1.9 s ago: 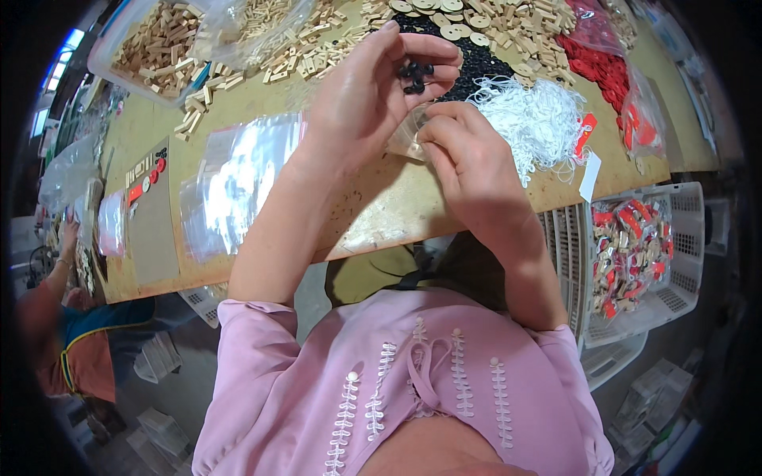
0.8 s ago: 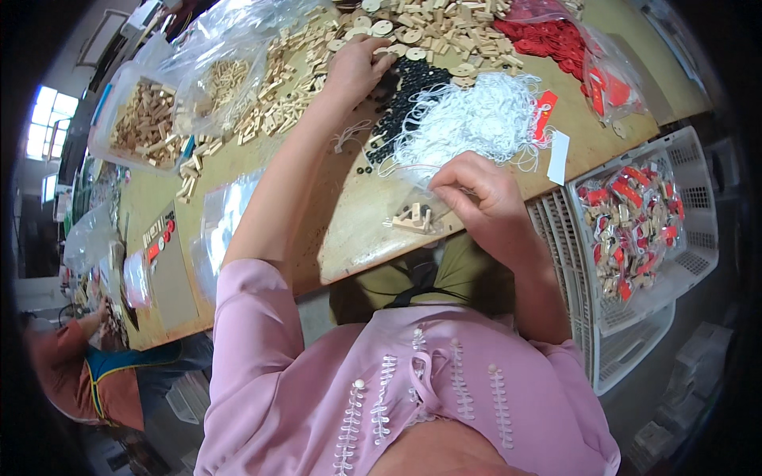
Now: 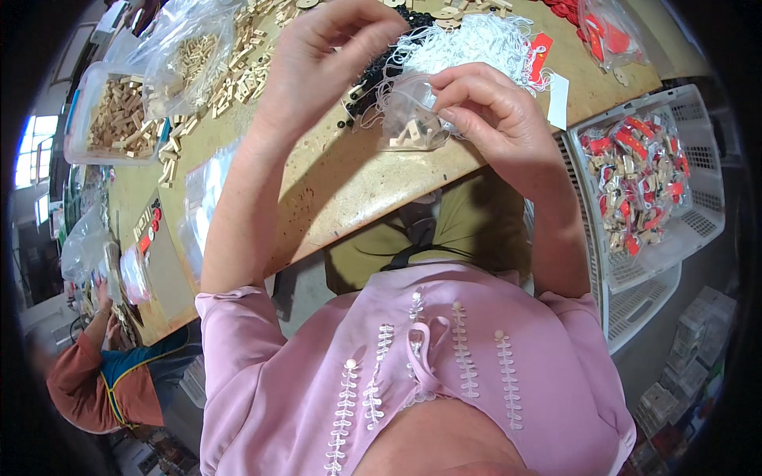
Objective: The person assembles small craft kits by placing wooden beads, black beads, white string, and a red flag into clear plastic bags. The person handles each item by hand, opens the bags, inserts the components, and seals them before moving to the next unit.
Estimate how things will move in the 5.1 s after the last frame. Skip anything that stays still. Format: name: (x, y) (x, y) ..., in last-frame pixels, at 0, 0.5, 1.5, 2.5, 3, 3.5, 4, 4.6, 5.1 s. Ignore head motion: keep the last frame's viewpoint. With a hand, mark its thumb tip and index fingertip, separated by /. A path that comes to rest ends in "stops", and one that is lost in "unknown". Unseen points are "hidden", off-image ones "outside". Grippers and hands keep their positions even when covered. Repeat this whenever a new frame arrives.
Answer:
clear zip bag for the kit: (412, 117) (429, 151) (428, 156) (418, 135) (420, 132) (432, 131) (438, 128) (437, 105) (389, 133)
round wooden discs: (391, 52) (429, 146) (426, 162) hidden hidden hidden hidden hidden hidden
small wooden blocks: hidden hidden (413, 5) (425, 100) hidden hidden hidden hidden hidden
left hand: (388, 34)/(393, 26) (380, 24)/(385, 22) (416, 13)/outside (396, 113)/(430, 80) (390, 5)/(379, 7) (431, 1)/outside (453, 10)/(433, 8) (455, 33)/(444, 29) (375, 110)/(378, 87)
right hand: (450, 114)/(444, 112) (455, 130)/(455, 124) (453, 148)/(452, 140) (451, 137)/(443, 129) (448, 150)/(441, 140) (462, 149)/(461, 141) (466, 146)/(467, 139) (472, 131)/(468, 122) (434, 132)/(431, 123)

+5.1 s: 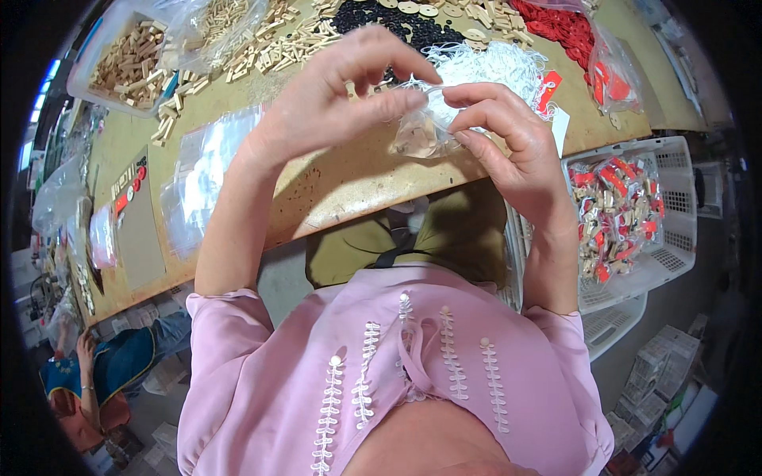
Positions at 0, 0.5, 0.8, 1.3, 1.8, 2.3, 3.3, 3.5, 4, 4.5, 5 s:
clear zip bag for the kit: (423, 126) (402, 120) (394, 120) (397, 123) (409, 111) (418, 135) (409, 135) (406, 134) (404, 134) (409, 150) (404, 154)
red plastic wheels: hidden hidden (539, 34) (557, 52) (462, 64) (423, 106) (412, 121) (407, 117) (407, 115) hidden hidden
red flag sticker: hidden hidden hidden hidden hidden hidden (557, 132) (557, 135) (575, 109) (452, 101) (417, 149)
left hand: (419, 102)/(423, 83) (382, 125)/(376, 121) (376, 140)/(373, 131) (383, 146)/(380, 135) (394, 135)/(383, 129) (405, 141)/(393, 134) (396, 145)/(394, 130) (386, 136)/(385, 125) (391, 135)/(389, 128) (407, 151)/(402, 136) (405, 143)/(398, 129)
right hand: (461, 134)/(461, 125) (531, 42)/(528, 33) (541, 39)/(540, 28) (563, 59)/(563, 52) (475, 68)/(461, 56) (417, 115)/(401, 95) (560, 163)/(565, 137) (559, 163)/(565, 152) (603, 116)/(602, 103) (501, 67)/(486, 53) (436, 125)/(427, 128)

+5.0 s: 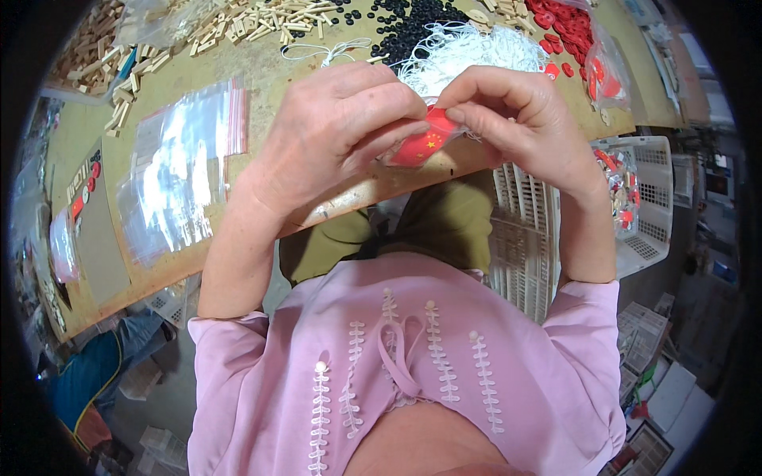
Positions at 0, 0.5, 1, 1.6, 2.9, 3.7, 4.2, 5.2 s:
clear zip bag for the kit: (414, 145) (441, 148) (425, 169) hidden (390, 148) (377, 149) (383, 155) (433, 167)
red flag sticker: (425, 139) (441, 137) (448, 165) hidden (381, 151) (356, 150) (371, 166) (426, 172)
knotted white string: (327, 51) (327, 51) (345, 50) (450, 123) (404, 153) (394, 156) (388, 158) hidden
left hand: (417, 133)/(411, 116) (436, 165)/(430, 156) (333, 57)/(315, 52) (417, 150)/(419, 128) (362, 128)/(360, 128) (386, 134)/(384, 122) (374, 136)/(362, 132) (370, 177)/(375, 173)
right hand: (452, 115)/(439, 116) (458, 169)/(451, 156) (466, 184)/(462, 170) (435, 166)/(433, 155) (414, 142)/(407, 121) (411, 121)/(399, 114) (421, 121)/(410, 118) (473, 131)/(464, 124)

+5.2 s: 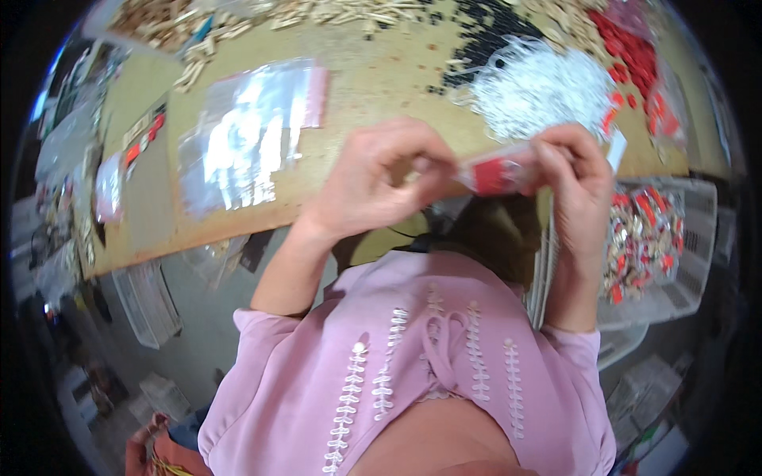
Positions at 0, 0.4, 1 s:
left hand: (439, 171)/(444, 168) (290, 114)/(255, 106) (258, 142)/(247, 149)
right hand: (539, 144)/(531, 136) (688, 233)/(693, 227) (496, 146)/(481, 137)

